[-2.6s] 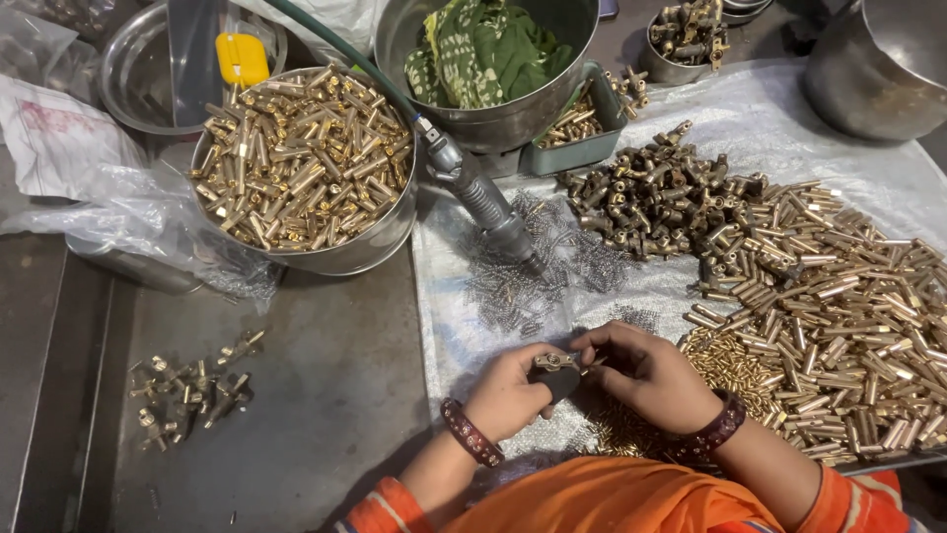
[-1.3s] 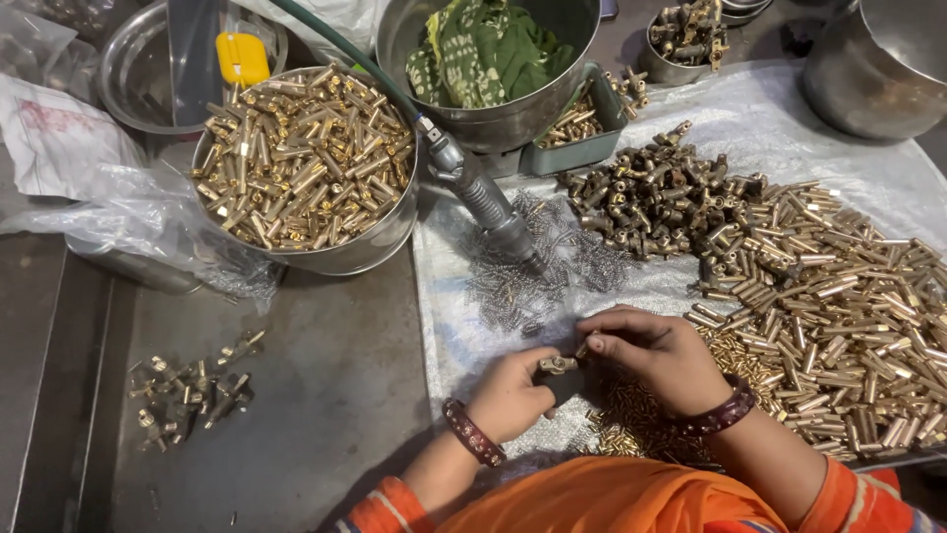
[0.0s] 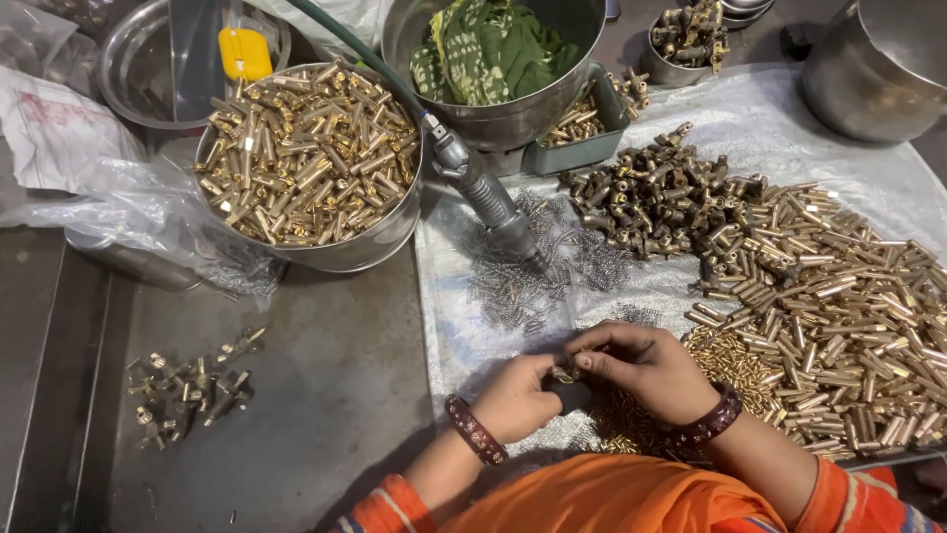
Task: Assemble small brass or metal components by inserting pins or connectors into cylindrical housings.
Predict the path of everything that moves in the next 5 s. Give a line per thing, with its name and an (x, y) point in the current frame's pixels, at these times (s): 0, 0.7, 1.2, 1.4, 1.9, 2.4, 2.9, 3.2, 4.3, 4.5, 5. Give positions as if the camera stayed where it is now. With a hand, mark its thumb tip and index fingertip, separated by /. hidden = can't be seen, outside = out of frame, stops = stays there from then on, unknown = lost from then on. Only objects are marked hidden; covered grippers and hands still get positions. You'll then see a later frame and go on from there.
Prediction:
brass housing with flat tab: (564, 373) (566, 375) (569, 375) (568, 375) (557, 371) (558, 369) hidden hidden (543, 356) stops
left hand: (566, 397)/(575, 389) (561, 401)/(585, 377) (569, 398)/(578, 390) (566, 399)/(577, 390) (562, 397)/(578, 381) (551, 350)/(570, 364) (534, 344)/(551, 345) (542, 344)/(556, 364) (539, 330)/(553, 364) stops
right hand: (585, 361)/(571, 350) (587, 352)/(573, 344) (590, 351)/(577, 343) (588, 353)/(575, 344) (586, 374)/(570, 357) (594, 367)/(586, 329) (598, 371)/(585, 346) stops

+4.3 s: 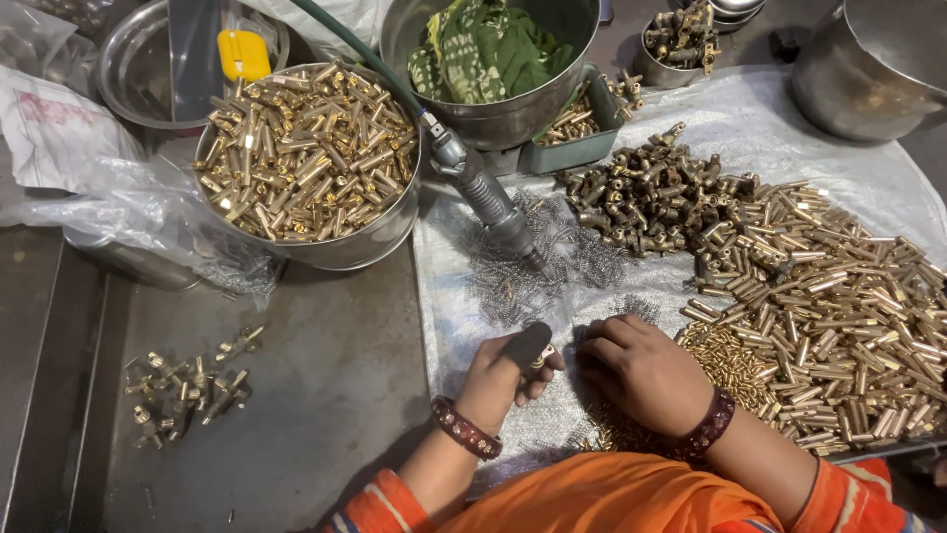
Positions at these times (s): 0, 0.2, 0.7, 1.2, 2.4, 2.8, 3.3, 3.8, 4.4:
brass housing with flat tab: (543, 357) (544, 357) (547, 361) (550, 366) (538, 361) (543, 359) (555, 375) (558, 385) hidden
left hand: (538, 331)/(553, 366) (537, 331)/(553, 365) (540, 336)/(557, 369) (547, 344)/(560, 372) (538, 333)/(552, 362) (536, 323)/(562, 361) (542, 331)/(565, 360) (554, 354)/(565, 358) (535, 351)/(542, 389)
right hand: (592, 374)/(583, 347) (592, 375)/(583, 348) (593, 374)/(583, 349) (616, 346)/(608, 323) (605, 370)/(611, 355) (596, 361)/(612, 347) (586, 379)/(581, 358) (588, 386)/(587, 366) (748, 481)/(690, 468)

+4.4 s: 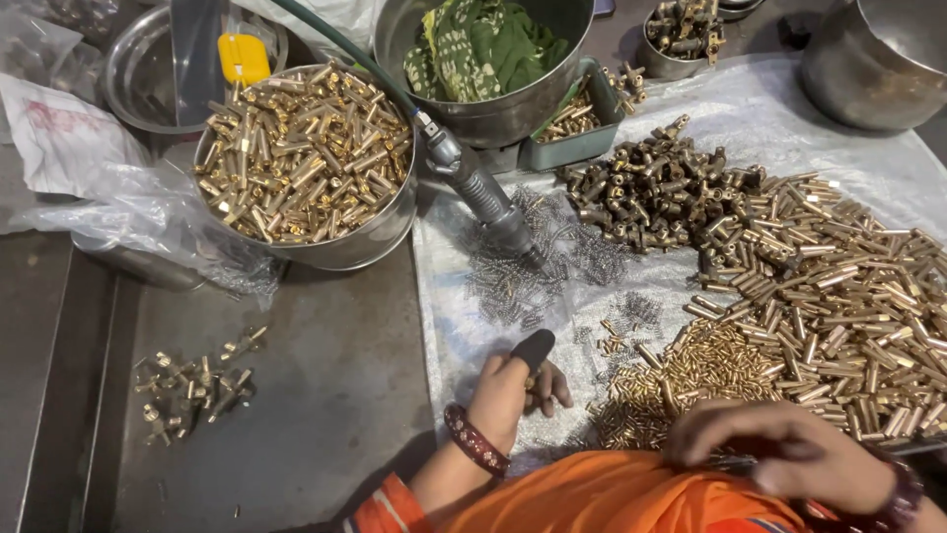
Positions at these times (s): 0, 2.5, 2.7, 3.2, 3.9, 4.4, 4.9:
brass housing with flat tab: hidden hidden hidden (610, 280) (569, 322) (577, 336) (501, 280)
left hand: (538, 348)/(545, 387) (536, 325)/(546, 299) (552, 325)/(552, 301) (587, 346)/(593, 304) (574, 346)/(581, 324) (580, 357)/(593, 324) (519, 297)/(524, 272)
right hand: (749, 479)/(691, 466) (837, 363)/(828, 350) (720, 273)/(714, 248) (654, 266)/(648, 242) (645, 302)/(625, 288) (600, 343)/(598, 327) (519, 486)/(499, 483)

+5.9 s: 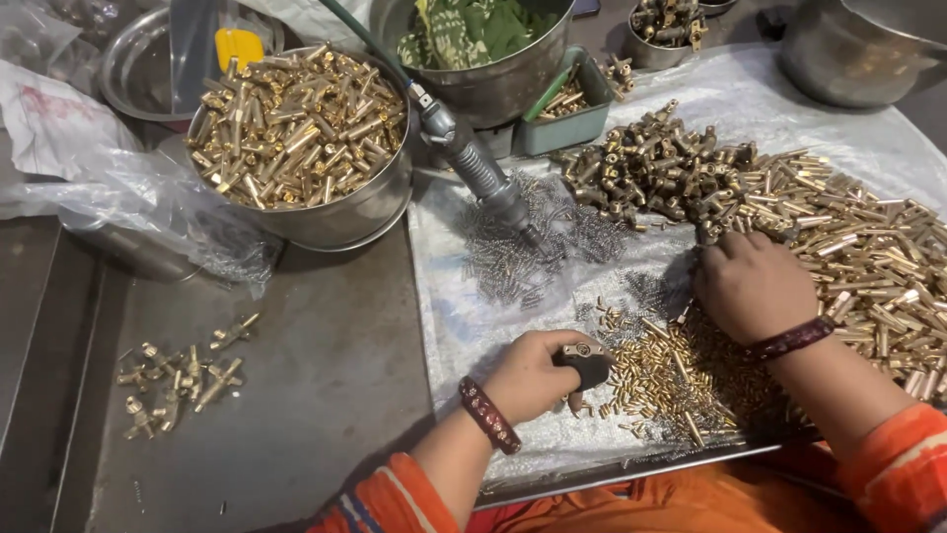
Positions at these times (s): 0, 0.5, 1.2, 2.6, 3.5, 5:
brass housing with flat tab: (582, 351) (586, 352) (593, 355) (546, 365) hidden hidden
left hand: (585, 376)/(608, 356) (586, 379)/(606, 356) (585, 386)/(598, 377) (546, 301)/(564, 331) (556, 316)/(569, 324) (584, 356)/(588, 327)
right hand: (697, 275)/(712, 264) (631, 333)/(616, 320) (620, 338)/(607, 321) (575, 343)/(574, 323) (704, 257)/(712, 238) (614, 319)/(608, 307)

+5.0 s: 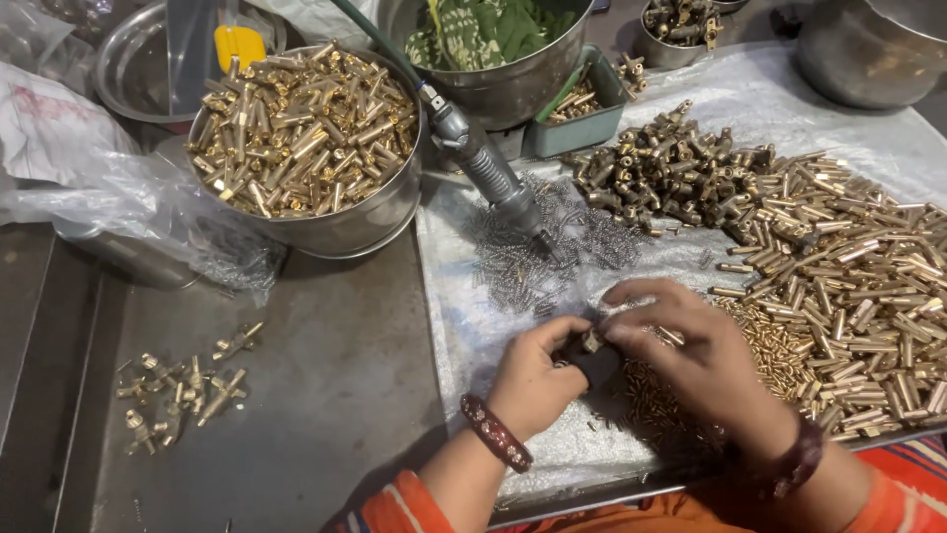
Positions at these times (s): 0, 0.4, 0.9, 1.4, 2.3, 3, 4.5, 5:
brass housing with flat tab: (592, 341) (586, 322) (594, 350) (594, 356) (553, 339) (553, 351) (516, 316) (516, 313)
left hand: (597, 364)/(601, 334) (595, 340)/(588, 319) (591, 379)/(610, 345) (590, 382)/(614, 351) (553, 309)/(569, 334) (556, 307)/(567, 342) (501, 279)/(529, 295) (502, 277)/(531, 293)
right hand: (629, 328)/(623, 316) (726, 271)/(731, 252) (622, 330)/(610, 327) (623, 334)/(615, 333) (628, 402)/(609, 375) (581, 357)/(577, 338) (501, 500)/(483, 490) (538, 483)/(520, 463)

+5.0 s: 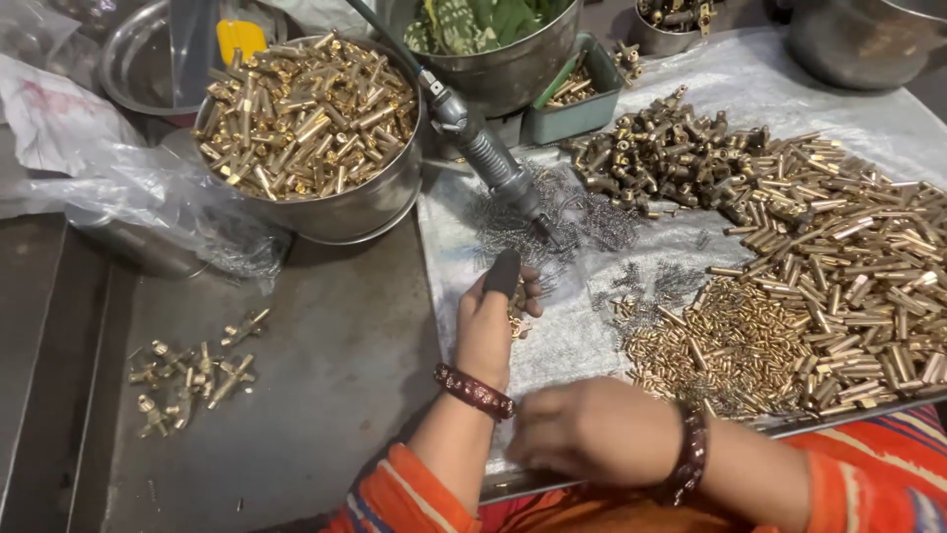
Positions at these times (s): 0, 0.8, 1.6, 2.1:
brass housing with flat tab: (519, 298) (373, 280) hidden hidden
left hand: (506, 262)/(534, 278) (344, 254)/(378, 254) (663, 334)/(674, 301) (641, 332)/(653, 310)
right hand: (543, 461)/(525, 443) (616, 466)/(602, 461) (705, 242)/(701, 215) (738, 225)/(744, 208)

